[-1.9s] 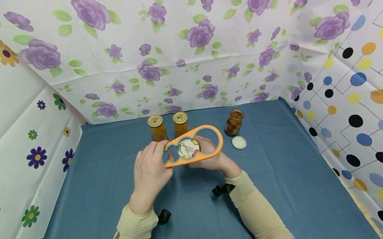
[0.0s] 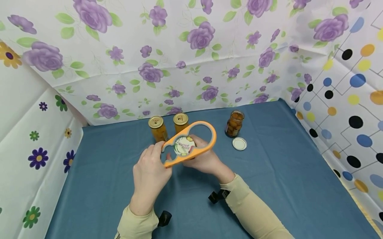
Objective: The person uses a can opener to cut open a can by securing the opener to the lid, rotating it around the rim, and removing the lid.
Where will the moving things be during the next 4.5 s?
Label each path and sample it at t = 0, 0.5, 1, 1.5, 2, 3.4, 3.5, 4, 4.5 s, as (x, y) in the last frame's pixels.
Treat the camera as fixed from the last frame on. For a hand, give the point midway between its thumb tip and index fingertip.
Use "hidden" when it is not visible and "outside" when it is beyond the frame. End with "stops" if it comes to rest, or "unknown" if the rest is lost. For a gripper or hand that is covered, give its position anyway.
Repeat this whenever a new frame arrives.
orange jar opener: (188, 144) (186, 143) (184, 141) (181, 139) (177, 138) (166, 135) stops
glass jar of yellow fruit: (189, 151) (188, 151) (189, 149) (191, 147) (193, 144) (203, 133) (204, 133) (207, 132) (210, 129)
white patterned jar lid: (185, 146) (183, 145) (181, 143) (178, 142) (174, 140) (163, 137) stops
left hand: (164, 149) (164, 149) (163, 148) (162, 148) (158, 146) (147, 144) stops
right hand: (178, 149) (177, 148) (179, 145) (181, 143) (183, 141) (196, 132) (196, 132) (199, 131) (202, 129)

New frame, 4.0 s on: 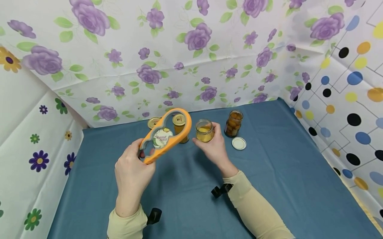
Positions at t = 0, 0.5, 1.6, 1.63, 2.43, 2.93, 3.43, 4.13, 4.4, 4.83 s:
glass jar of yellow fruit: (205, 131) (208, 129) (209, 124) stops
right hand: (198, 131) (201, 130) (204, 124) (204, 124) (205, 126) (206, 125) (209, 116) unknown

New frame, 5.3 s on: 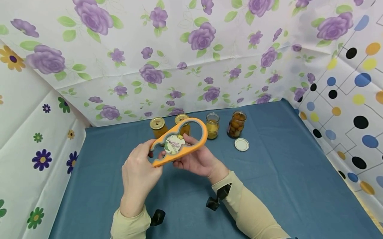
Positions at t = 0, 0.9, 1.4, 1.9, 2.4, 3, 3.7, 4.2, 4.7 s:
white patterned jar lid: (175, 145) (176, 149) (176, 150) (177, 146) (183, 141) (208, 137) (215, 144) (216, 148) (215, 148)
left hand: (159, 147) (152, 147) (151, 146) (146, 146) (144, 145) (141, 145) stops
right hand: (175, 139) (175, 144) (176, 144) (177, 139) (182, 136) (204, 133) (209, 143) (211, 147) (210, 148)

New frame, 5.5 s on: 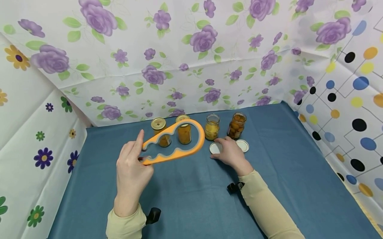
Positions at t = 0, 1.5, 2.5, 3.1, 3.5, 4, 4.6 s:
right hand: (210, 148) (185, 132) (181, 129) (176, 128) stops

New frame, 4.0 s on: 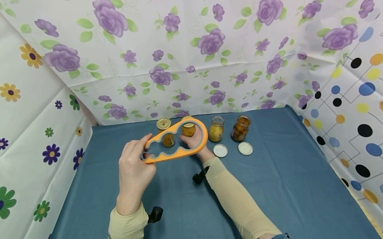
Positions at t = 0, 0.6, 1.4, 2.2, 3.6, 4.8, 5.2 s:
orange jar opener: (177, 140) (177, 140) (180, 142) (182, 144) (184, 144) (181, 142) (179, 140)
glass jar of orange fruit: (189, 130) (189, 130) (184, 144) (182, 150) stops
gold metal jar lid: (189, 122) (188, 122) (183, 137) (177, 147) (180, 147) (177, 143) (176, 143)
left hand: (147, 144) (148, 144) (151, 143) (154, 144) (159, 153) (159, 151) (158, 150)
right hand: (180, 130) (181, 130) (174, 146) (174, 153) (175, 152) (172, 148) (173, 146)

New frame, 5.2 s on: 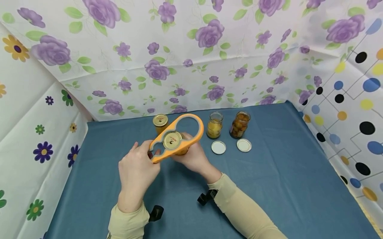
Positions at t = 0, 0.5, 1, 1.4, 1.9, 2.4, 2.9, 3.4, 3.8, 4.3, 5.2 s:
orange jar opener: (176, 138) (168, 133) (164, 132) (165, 132) (164, 133) (166, 133) (166, 133) (167, 134) (168, 134) (169, 135) (171, 136)
glass jar of orange fruit: (180, 147) (183, 142) (185, 139) (187, 138) (186, 126) (189, 124) (189, 124) (189, 125) stops
gold metal jar lid: (172, 141) (163, 135) (160, 135) (161, 136) (161, 136) (161, 136) (161, 136) (163, 137) (163, 136) (165, 137) (166, 138)
left hand: (154, 148) (146, 146) (144, 145) (145, 145) (144, 145) (145, 145) (145, 145) (147, 145) stops
right hand: (169, 144) (172, 141) (176, 140) (177, 138) (177, 129) (180, 125) (181, 124) (182, 127) (185, 126) (191, 130) (193, 122)

